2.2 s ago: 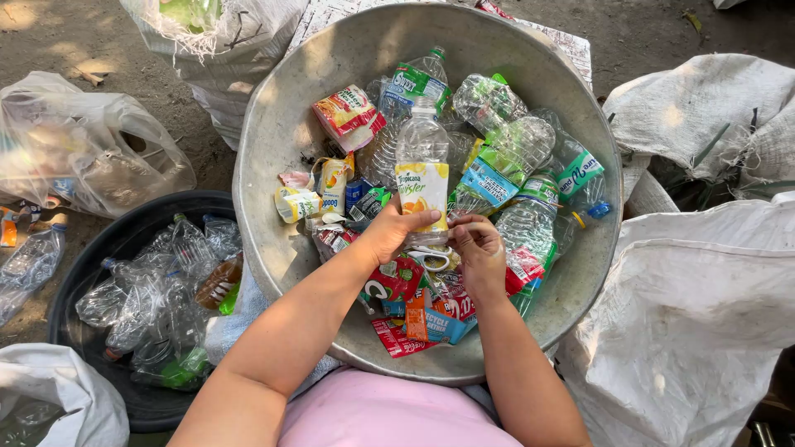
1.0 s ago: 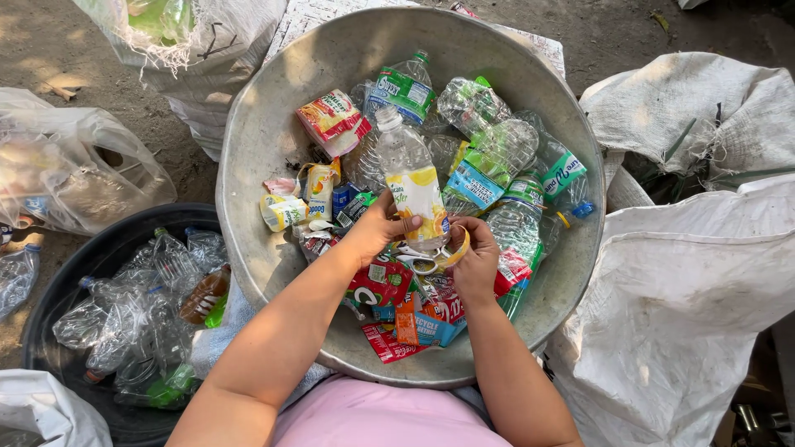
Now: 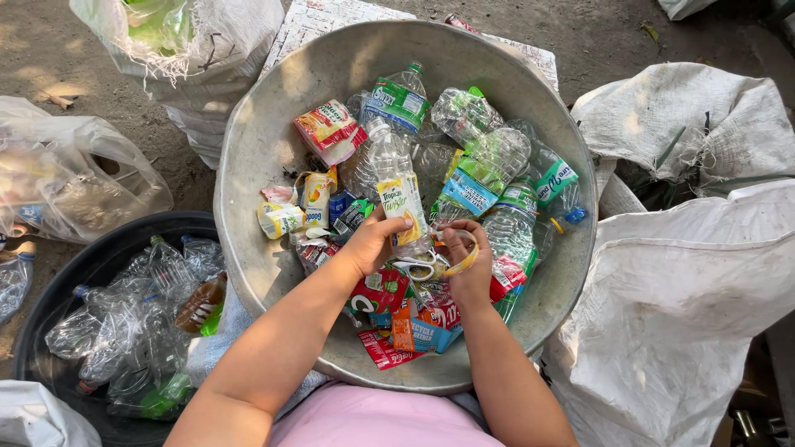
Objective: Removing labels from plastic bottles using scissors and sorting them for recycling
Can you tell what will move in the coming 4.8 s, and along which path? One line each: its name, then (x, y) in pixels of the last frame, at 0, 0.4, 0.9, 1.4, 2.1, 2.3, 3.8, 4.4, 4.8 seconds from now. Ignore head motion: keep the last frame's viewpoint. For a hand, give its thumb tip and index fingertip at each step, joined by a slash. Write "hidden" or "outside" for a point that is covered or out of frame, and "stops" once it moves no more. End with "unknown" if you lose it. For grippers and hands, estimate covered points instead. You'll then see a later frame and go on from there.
clear Tropicana Twister bottle: (397, 190) (410, 189) (412, 188) (409, 187) (408, 183) (413, 187) (356, 146) stops
white-handled scissors: (414, 268) (414, 268) (414, 268) (414, 268) (414, 268) (414, 268) (408, 254) (423, 232) (459, 222)
short curled yellow label strip: (463, 255) (447, 264) (449, 259) (440, 264) (455, 270) (448, 271) hidden (370, 251) (370, 251)
left hand: (408, 228)/(406, 203) (418, 224)/(410, 201) (411, 220)/(409, 199) (421, 233)/(411, 206) (409, 210)/(406, 199) (410, 210)/(406, 200) (347, 169)/(348, 156) (355, 175)/(349, 157) (348, 174)/(346, 159)
right hand: (449, 228)/(456, 225) (430, 239)/(435, 239) (440, 233)/(443, 234) (430, 238)/(432, 238) (425, 237)/(429, 226) (429, 237)/(429, 232) (429, 260)/(416, 256) (426, 243)/(419, 238) (475, 227)/(476, 219)

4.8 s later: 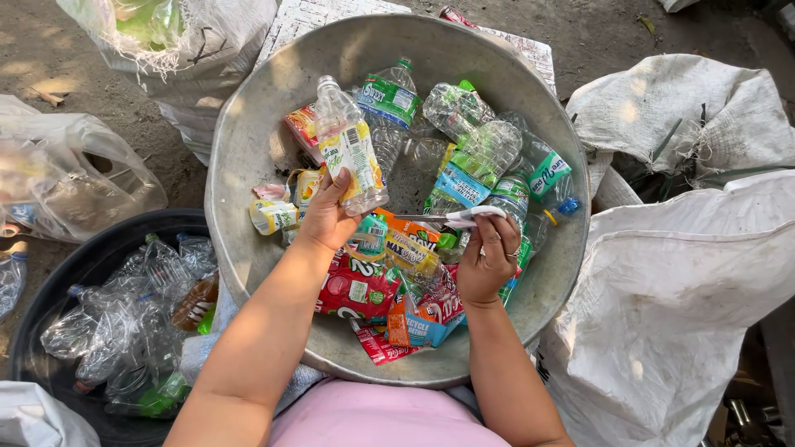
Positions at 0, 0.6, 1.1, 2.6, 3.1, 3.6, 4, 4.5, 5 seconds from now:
clear Tropicana Twister bottle: (349, 147) (356, 145) (354, 136) (320, 132) (398, 166) (425, 185) (425, 185) (428, 185) (420, 177)
white-handled scissors: (457, 217) (424, 248) (400, 261) (408, 243) (402, 252) hidden hidden hidden hidden
left hand: (344, 171)/(342, 155) (350, 173)/(349, 156) (363, 174)/(354, 153) (335, 165)/(330, 152) (410, 211)/(399, 187) (428, 231)/(416, 197) (429, 238)/(419, 202) (430, 240)/(422, 203) (414, 215)/(400, 187)
right hand: (474, 222)/(474, 214) (420, 268)/(412, 230) (386, 278)/(396, 285) (407, 269)/(429, 230) (420, 238)/(433, 227) (428, 235)/(439, 225) (434, 231)/(437, 232) (464, 224)/(461, 225) (435, 230)/(438, 228)

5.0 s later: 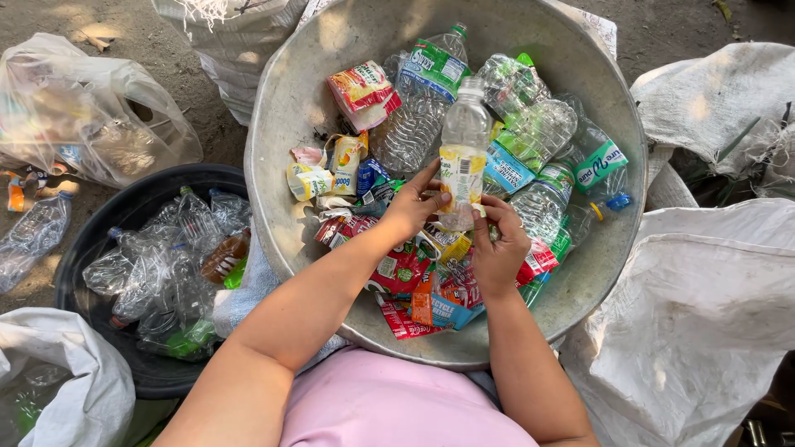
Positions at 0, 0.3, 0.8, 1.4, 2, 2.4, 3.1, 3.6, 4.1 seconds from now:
clear Tropicana Twister bottle: (463, 154) (440, 169) (446, 168) (454, 170) (454, 169) (456, 169) (444, 179) (453, 178) (461, 181)
long yellow and white label strip: (478, 210) (460, 214) (487, 205) (502, 196) (509, 197) (515, 203) (513, 222) (461, 246) (496, 228)
left hand: (451, 193)/(440, 162) (464, 200)/(446, 166) (455, 197)/(451, 187) (461, 215)/(455, 187) (452, 201)/(446, 169) (449, 195)/(441, 167) (451, 199)/(458, 186) (459, 205)/(456, 178) (446, 175)/(445, 170)
right hand: (474, 210)/(478, 208) (457, 216)/(459, 219) (505, 202)/(505, 200) (493, 205)/(485, 205) (478, 216)/(481, 210) (480, 211)/(482, 209) (520, 204)/(519, 208) (461, 214)/(470, 215) (511, 204)/(508, 206)

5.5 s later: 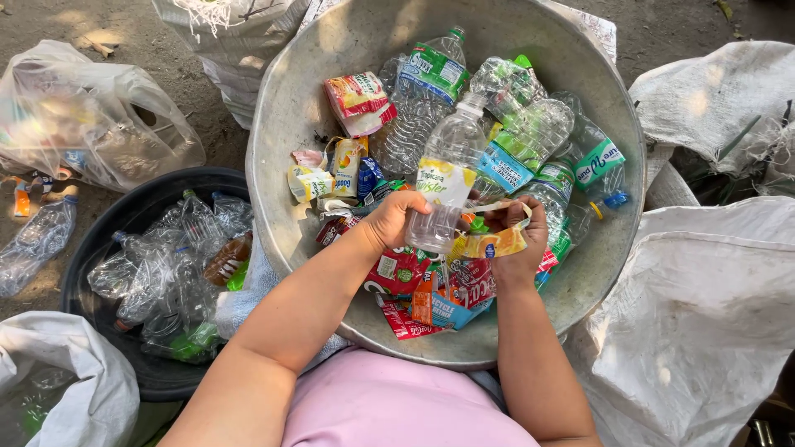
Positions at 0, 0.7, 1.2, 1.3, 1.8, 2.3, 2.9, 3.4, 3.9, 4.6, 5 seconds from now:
clear Tropicana Twister bottle: (447, 175) (457, 174) (454, 191) (449, 184) (449, 187) (444, 186) (446, 190) (450, 196) stops
long yellow and white label strip: (501, 240) (477, 247) (500, 233) (505, 230) (499, 255) (502, 248) (510, 253) (510, 264) (511, 262) (504, 260) (522, 271)
left hand: (430, 212)/(447, 188) (456, 206)/(442, 167) (445, 210)/(456, 207) (441, 200)/(451, 201) (460, 219)/(457, 196) (453, 207)/(449, 190) (450, 214)/(448, 193) (463, 205)/(435, 174) (467, 210)/(450, 177) (454, 215)/(454, 193) (454, 222)/(451, 200)
right hand: (520, 203)/(518, 203) (479, 210)/(482, 210) (513, 202)/(512, 204) (520, 201)/(519, 204) (434, 233)/(466, 201) (450, 222)/(475, 206) (479, 206)/(481, 206) (460, 217)/(464, 219) (483, 209)/(482, 216) (459, 215)/(464, 216) (458, 216)/(468, 211)

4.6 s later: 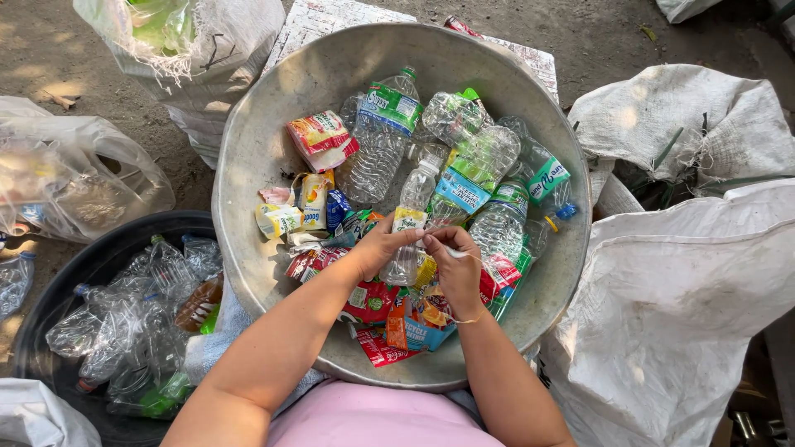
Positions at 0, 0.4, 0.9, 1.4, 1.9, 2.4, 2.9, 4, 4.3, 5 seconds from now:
long yellow and white label strip: (472, 276) (490, 284) (496, 284) (497, 289) (501, 294) (512, 290) (513, 298) (503, 309) (499, 310) (491, 316)
left hand: (421, 236)/(420, 215) (422, 244)/(418, 222) (406, 237)/(411, 211) (419, 236)/(414, 208) (430, 257)/(407, 201) (414, 255)/(421, 215) (422, 255)/(418, 219) (421, 237)/(415, 213) (421, 219)/(398, 193) (415, 259)/(421, 224)
right hand: (425, 236)/(431, 236) (424, 237)/(434, 231) (455, 225)/(459, 219) (443, 228)/(445, 230) (430, 237)/(433, 238) (456, 224)/(458, 224) (424, 236)/(426, 234) (454, 225)/(453, 227) (439, 229)/(438, 232) (468, 220)/(465, 225)

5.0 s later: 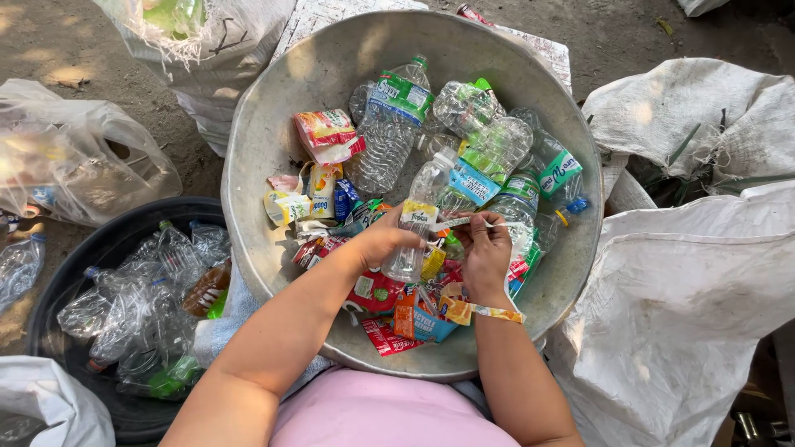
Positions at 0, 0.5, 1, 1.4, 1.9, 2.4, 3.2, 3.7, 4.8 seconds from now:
long yellow and white label strip: (499, 310) (507, 303) (505, 281) (504, 291) (487, 298) (488, 293) (480, 283) (499, 285) (500, 290)
left hand: (424, 251)/(432, 216) (429, 229)/(427, 211) (427, 252)/(430, 217) (429, 244)/(431, 210) (429, 226)/(426, 200) (436, 239)/(410, 188) (433, 242)/(429, 204) (425, 230)/(425, 202) (425, 228)/(433, 206)
right hand: (480, 213)/(477, 218) (419, 235)/(437, 222) (461, 220)/(458, 221) (473, 215)/(466, 214) (468, 219)/(469, 224) (443, 227)/(447, 230) (430, 227)/(441, 220) (474, 219)/(468, 222) (484, 218)/(482, 222)

